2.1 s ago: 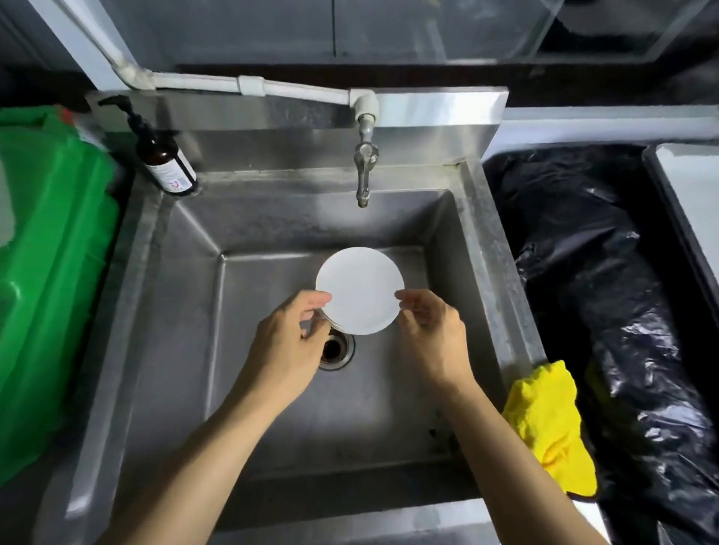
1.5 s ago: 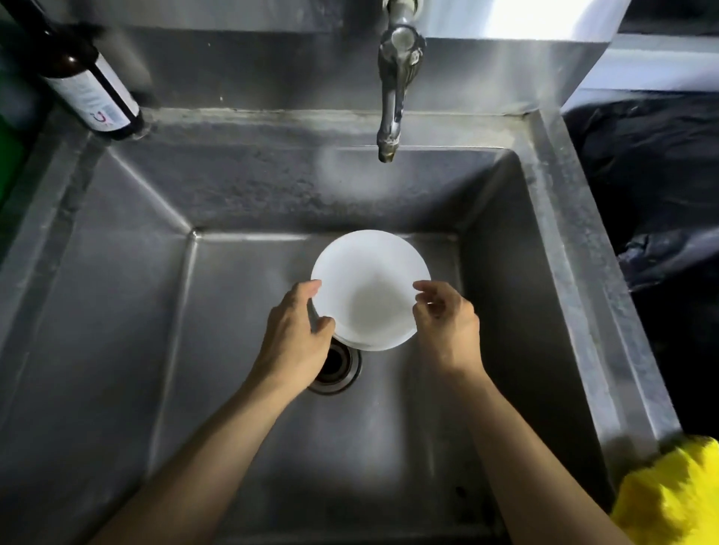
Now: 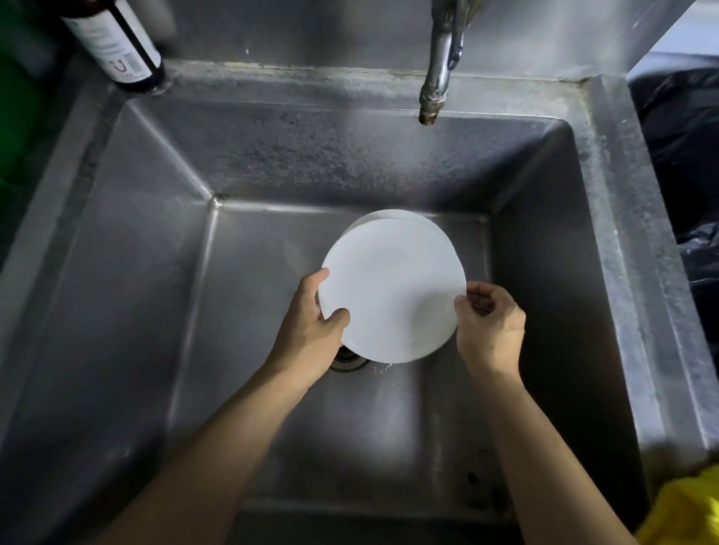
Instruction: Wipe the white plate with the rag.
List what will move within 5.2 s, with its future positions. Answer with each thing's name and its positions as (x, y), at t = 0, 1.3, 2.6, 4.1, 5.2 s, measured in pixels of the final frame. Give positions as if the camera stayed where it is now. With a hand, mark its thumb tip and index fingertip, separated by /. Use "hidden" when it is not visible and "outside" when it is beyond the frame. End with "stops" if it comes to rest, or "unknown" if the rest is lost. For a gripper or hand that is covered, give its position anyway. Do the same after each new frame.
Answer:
white plate: (392, 291) (284, 435) (325, 439) outside hidden
yellow rag: (685, 511) (685, 511) (685, 511) (653, 446) (417, 459)
left hand: (346, 316)/(331, 269) (194, 430)/(175, 379) (192, 360)/(207, 319) (314, 340)/(358, 313) unknown
right hand: (466, 297)/(467, 287) (412, 394)/(405, 384) (476, 466)/(471, 432) outside unknown

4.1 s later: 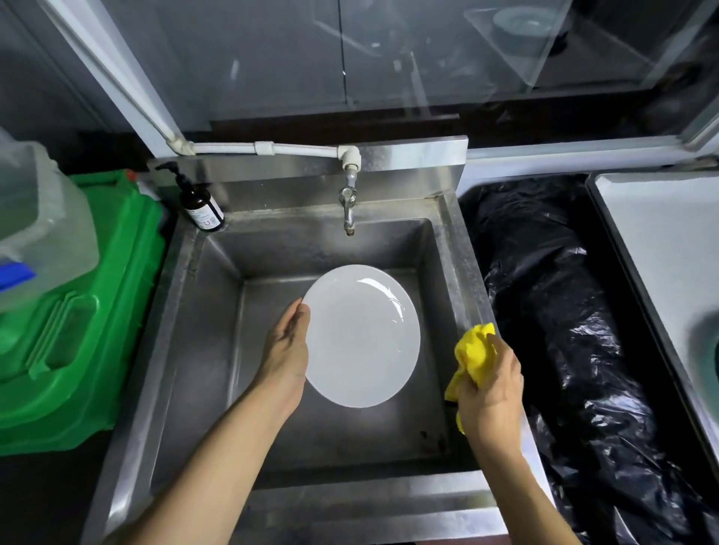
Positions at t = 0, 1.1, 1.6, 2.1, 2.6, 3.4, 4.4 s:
white plate: (359, 336) (348, 311) (320, 306) (314, 312) (288, 307) (293, 293) (311, 291)
yellow rag: (473, 365) (319, 327) (291, 322) (292, 272) (336, 280) (283, 333) (274, 293)
left hand: (305, 305)/(313, 298) (276, 284)/(292, 276) (251, 272)/(255, 258) (242, 277)/(253, 267) (221, 274)/(220, 263) (213, 264)/(219, 255) (241, 252)/(250, 240)
right hand: (468, 383)/(484, 339) (289, 361)/(288, 310) (263, 363)/(267, 308) (273, 298)/(278, 252) (321, 302)/(336, 265) (275, 375)/(273, 318) (243, 336)/(265, 271)

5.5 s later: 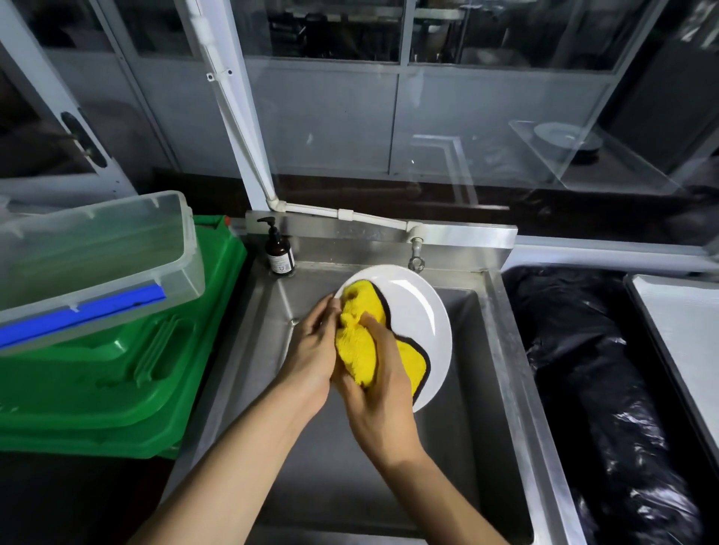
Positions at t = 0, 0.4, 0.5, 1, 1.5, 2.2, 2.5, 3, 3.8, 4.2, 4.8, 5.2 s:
white plate: (393, 338) (396, 351) (394, 352) (381, 358) (366, 333) (372, 316) (385, 332) (393, 333) (394, 347) (387, 356) (387, 335) (379, 321)
yellow rag: (374, 339) (383, 335) (381, 337) (397, 313) (394, 362) (385, 356) (442, 362) (464, 373) (471, 329) (396, 290) (369, 307) (373, 353)
left hand: (336, 301)/(341, 294) (339, 311)/(345, 305) (335, 312)/(340, 306) (321, 312)/(330, 308) (309, 289)/(312, 284) (337, 278)/(345, 280) (339, 316)/(336, 315) (341, 312)/(347, 315) (354, 297)/(365, 297) (361, 306)/(374, 305) (350, 298)/(366, 311) (327, 283)/(352, 306)
right hand: (338, 372)/(360, 325) (354, 358)/(369, 312) (350, 360)/(364, 317) (372, 330)/(385, 295) (377, 394)/(394, 348) (374, 371)/(387, 335) (410, 347)/(423, 324) (440, 339)/(442, 322) (467, 309)/(474, 297) (394, 300)/(398, 272) (364, 325)/(365, 299) (353, 389)/(367, 335)

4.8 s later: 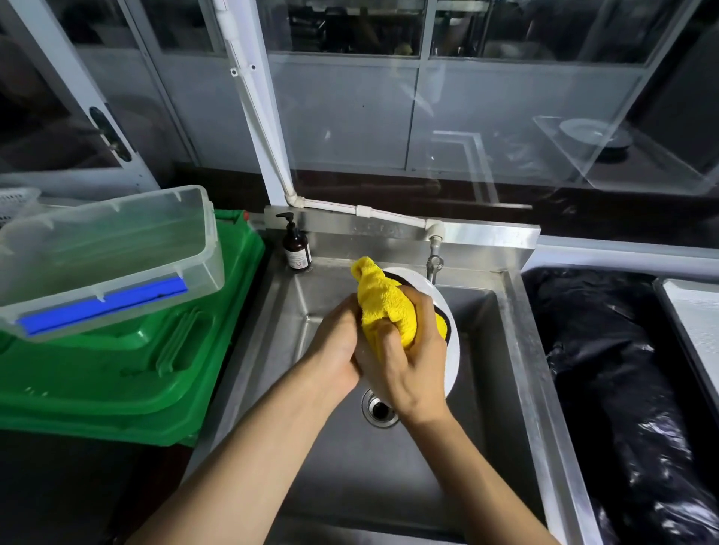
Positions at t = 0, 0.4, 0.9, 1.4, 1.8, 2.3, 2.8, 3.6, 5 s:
white plate: (407, 335) (398, 321) (408, 320) (403, 327) (405, 328) (406, 342) (398, 307) (416, 307) (419, 314)
yellow rag: (390, 307) (393, 352) (463, 317) (436, 305) (429, 298) (420, 281) (470, 334) (397, 324) (443, 421)
left hand: (370, 296)/(387, 310) (347, 280)/(371, 305) (357, 282)/(364, 279) (359, 288)/(372, 291) (364, 287)/(373, 291) (368, 299)/(385, 309) (342, 263)/(348, 263) (363, 279)/(377, 279) (386, 276)/(387, 276)
right hand: (385, 325)/(386, 298) (372, 389)/(387, 335) (460, 327)/(474, 300) (426, 328)/(448, 291) (423, 317)/(439, 282) (423, 287)/(423, 267) (468, 342)/(478, 319) (378, 353)/(393, 300) (456, 403)/(461, 394)

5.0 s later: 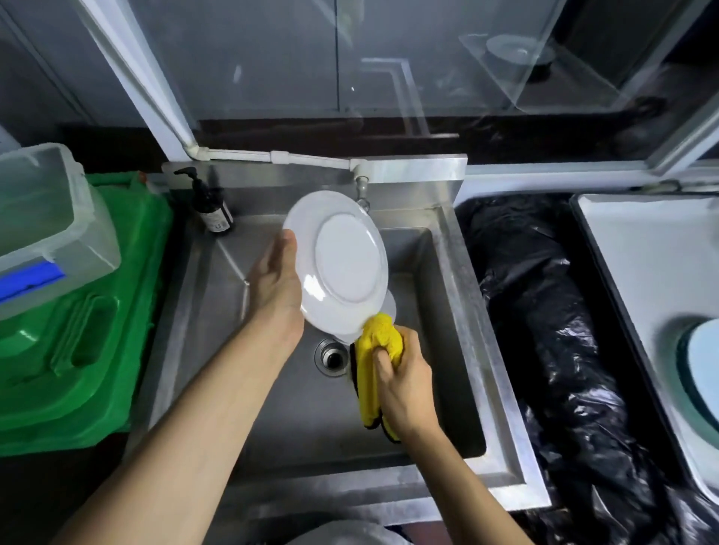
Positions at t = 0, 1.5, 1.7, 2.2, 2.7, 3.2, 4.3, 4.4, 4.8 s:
white plate: (336, 263) (391, 340) (401, 337) (460, 326) (580, 303) (671, 274) (679, 263) stops
yellow rag: (377, 365) (498, 376) stops
left hand: (293, 227)/(297, 226) (420, 392)/(423, 375) (414, 361)/(410, 357) (419, 305)/(410, 278) (553, 281)/(536, 258) (656, 258)/(638, 245) (659, 257)/(655, 249) (661, 258)/(660, 249) (678, 260)/(684, 251)
right hand: (386, 347)/(390, 337) (451, 345)/(444, 361) (466, 351)/(459, 359) (537, 339)/(531, 335) (661, 308)/(652, 306) outside outside outside outside/(713, 253)

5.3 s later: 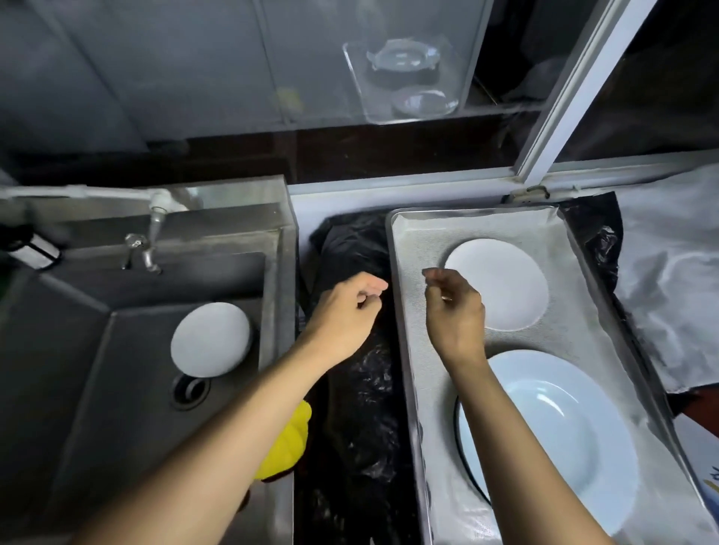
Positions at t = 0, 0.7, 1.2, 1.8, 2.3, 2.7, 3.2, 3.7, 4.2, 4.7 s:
white plate: (210, 339) (210, 339) (210, 339) (210, 339) (210, 339) (210, 340) (207, 340) (180, 355) (143, 396) (130, 397)
left hand: (375, 297)/(392, 288) (187, 336)/(200, 327) (4, 371)/(31, 362) (62, 376)/(76, 369) (143, 365)/(149, 350) (168, 358)/(175, 351) (163, 356)/(174, 347) (133, 381)/(143, 368) (96, 414)/(98, 421) (74, 408)/(79, 405)
right hand: (436, 285)/(425, 274) (263, 322)/(250, 312) (111, 362)/(103, 350) (164, 366)/(162, 358) (229, 346)/(234, 334) (242, 341)/(247, 331) (241, 343)/(245, 332) (214, 354)/(217, 340) (172, 368)/(180, 369) (164, 393)/(170, 389)

